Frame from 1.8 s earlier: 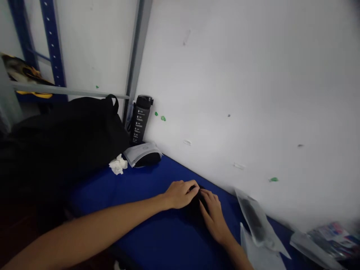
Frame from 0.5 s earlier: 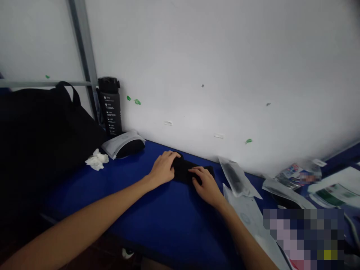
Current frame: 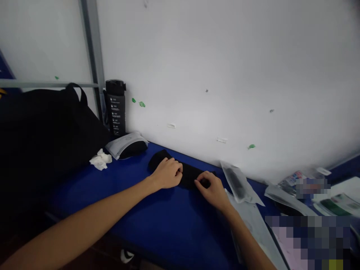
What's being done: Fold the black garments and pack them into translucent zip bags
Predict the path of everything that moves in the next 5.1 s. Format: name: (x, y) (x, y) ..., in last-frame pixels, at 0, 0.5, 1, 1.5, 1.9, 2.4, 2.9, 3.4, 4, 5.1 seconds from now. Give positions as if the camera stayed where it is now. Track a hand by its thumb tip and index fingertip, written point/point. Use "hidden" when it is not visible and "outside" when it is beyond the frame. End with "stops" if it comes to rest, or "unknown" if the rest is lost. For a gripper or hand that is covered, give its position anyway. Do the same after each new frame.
plain black garment: (187, 175) (191, 190) (189, 184) (183, 183) (180, 184) (182, 193) (180, 200) (180, 202) (179, 199) (184, 183)
left hand: (179, 170)/(180, 174) (193, 177)/(183, 180) (182, 191)/(171, 192) (179, 187)/(182, 182) (174, 199)/(187, 171) (178, 181)/(182, 176) (177, 171)/(179, 167) (171, 170)/(179, 162) (169, 178)/(169, 175) (171, 171)/(175, 171)
right hand: (196, 179)/(198, 183) (208, 182)/(202, 184) (198, 184)/(194, 180) (198, 188)/(187, 175) (196, 187)/(187, 178) (199, 180)/(195, 174) (204, 179)/(200, 171) (207, 184)/(202, 173) (214, 187)/(205, 184) (205, 182)/(204, 177)

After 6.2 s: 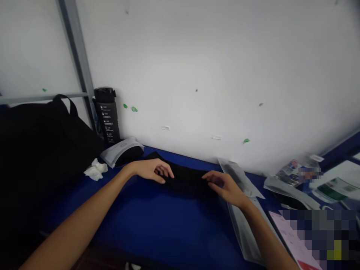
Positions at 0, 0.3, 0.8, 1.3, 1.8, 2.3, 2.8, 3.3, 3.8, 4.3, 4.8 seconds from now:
plain black garment: (184, 181) (183, 177) (185, 177) (180, 176) (191, 180) (186, 180) (184, 167) (189, 178) (192, 181) (197, 196) (192, 215)
translucent zip bag: (246, 228) (246, 228) (246, 228) (246, 228) (246, 228) (246, 228) (246, 228) (246, 228) (246, 228) (253, 226) (213, 186)
left hand: (164, 184)/(173, 179) (165, 168)/(167, 163) (165, 167)/(158, 158) (163, 167)/(156, 164) (193, 185)/(193, 181) (180, 176)/(176, 162) (175, 169)/(174, 153) (182, 184)/(191, 170) (198, 200)/(194, 175) (203, 203)/(199, 204) (201, 189)/(202, 189)
right hand: (208, 182)/(203, 179) (209, 178)/(204, 175) (219, 182)/(211, 176) (188, 188)/(180, 178) (196, 185)/(190, 190) (198, 189)/(188, 189) (192, 191)/(186, 187) (197, 187)/(192, 186) (205, 178)/(208, 182) (233, 214)/(224, 202) (208, 190)/(204, 179)

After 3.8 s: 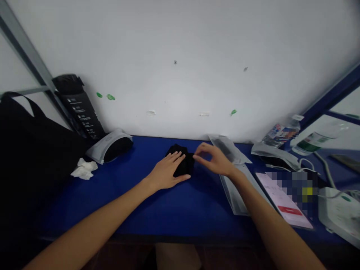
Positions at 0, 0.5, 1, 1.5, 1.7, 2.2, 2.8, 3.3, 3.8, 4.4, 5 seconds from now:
plain black garment: (183, 161) (189, 174) (186, 192) (186, 192) (186, 192) (178, 190) (182, 183) (179, 174) (169, 177) (177, 172) (179, 162)
translucent zip bag: (241, 194) (239, 190) (196, 164) (181, 156) (180, 155) (166, 145) (168, 147) (171, 147) (176, 148) (183, 149) (178, 149)
left hand: (191, 177)/(186, 155) (195, 179)/(192, 181) (192, 167)/(193, 167) (171, 156)/(178, 156) (168, 156)/(177, 159) (156, 151)/(161, 147) (158, 152)/(164, 150) (158, 155)/(167, 150) unknown
right hand: (195, 156)/(199, 159) (223, 182)/(215, 174) (199, 166)/(194, 157) (194, 157)/(189, 162) (194, 158)/(188, 164) (174, 207)/(159, 179) (194, 191)/(177, 173) (189, 176)/(177, 163) (180, 177)/(161, 164) (184, 173)/(168, 159) (183, 164)/(178, 155)

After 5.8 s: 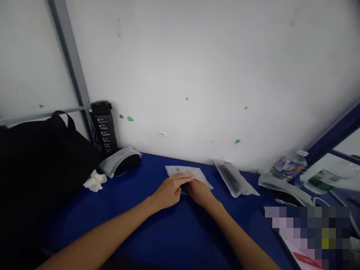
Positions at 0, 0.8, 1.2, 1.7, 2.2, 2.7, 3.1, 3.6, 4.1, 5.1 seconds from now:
plain black garment: (185, 187) (178, 178) (181, 182) (174, 177) (182, 180) (191, 182) hidden hidden hidden hidden
translucent zip bag: (189, 175) (181, 174) (181, 174) (176, 172) (182, 173) (187, 174) (188, 173) (189, 173) (189, 173) (190, 178)
left hand: (177, 188)/(197, 178) (166, 178)/(183, 168) (172, 179)/(184, 174) (163, 169)/(166, 169) (177, 180)/(178, 172) (173, 180)/(178, 184) (174, 181)/(180, 185) (175, 182)/(179, 188) (176, 184)/(178, 188) (167, 164)/(166, 167)
right hand: (187, 184)/(183, 183) (188, 182)/(182, 175) (192, 178)/(195, 179) (188, 186)/(186, 184) (199, 178)/(195, 179) (205, 179)/(199, 177) (186, 187)/(185, 189) (194, 187)/(186, 184) (182, 188)/(179, 188) (198, 183)/(209, 187)

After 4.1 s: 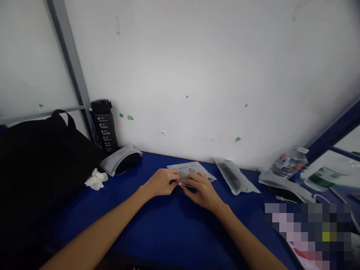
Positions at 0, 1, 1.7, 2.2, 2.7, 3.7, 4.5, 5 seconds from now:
translucent zip bag: (190, 171) (190, 176) (188, 187) (191, 175) (216, 173) (228, 163) (236, 177) (236, 177)
translucent zip bag: (235, 177) (235, 177) (235, 177) (235, 177) (235, 177) (228, 182) (182, 170) (178, 170)
left hand: (176, 183)/(179, 187) (168, 163)/(166, 165) (175, 180)/(184, 174) (176, 169)/(178, 162) (191, 179)/(199, 178) (224, 181)/(226, 180) (189, 175)/(181, 180) (196, 183)/(195, 183)
right hand: (182, 186)/(180, 186) (198, 181)/(209, 185) unknown

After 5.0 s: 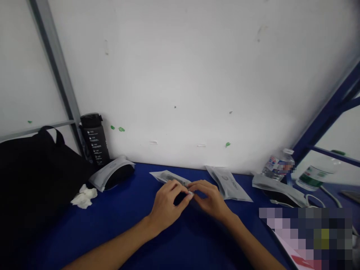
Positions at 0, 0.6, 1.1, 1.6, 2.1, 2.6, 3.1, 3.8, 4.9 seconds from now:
translucent zip bag: (172, 180) (169, 179) (169, 178) (182, 175) (181, 180) (179, 186) (181, 194) (183, 209) (228, 236)
black garment with white lettering: hidden hidden hidden hidden hidden (185, 192) (183, 205) (171, 180) (181, 195)
left hand: (188, 192)/(187, 193) (186, 193)/(185, 196) (182, 190)/(182, 193) (161, 171)/(161, 174) (162, 174)/(163, 176) (182, 196)/(190, 195) (185, 210)/(185, 200) (162, 172)/(161, 169) (168, 190)/(174, 193)
right hand: (191, 191)/(187, 192) (188, 196)/(181, 194) (189, 193)/(185, 195) (207, 178)/(206, 179) (195, 189)/(195, 190) (194, 186)/(194, 190) (187, 193)/(184, 190) (182, 202)/(176, 184) (217, 223)/(210, 204)

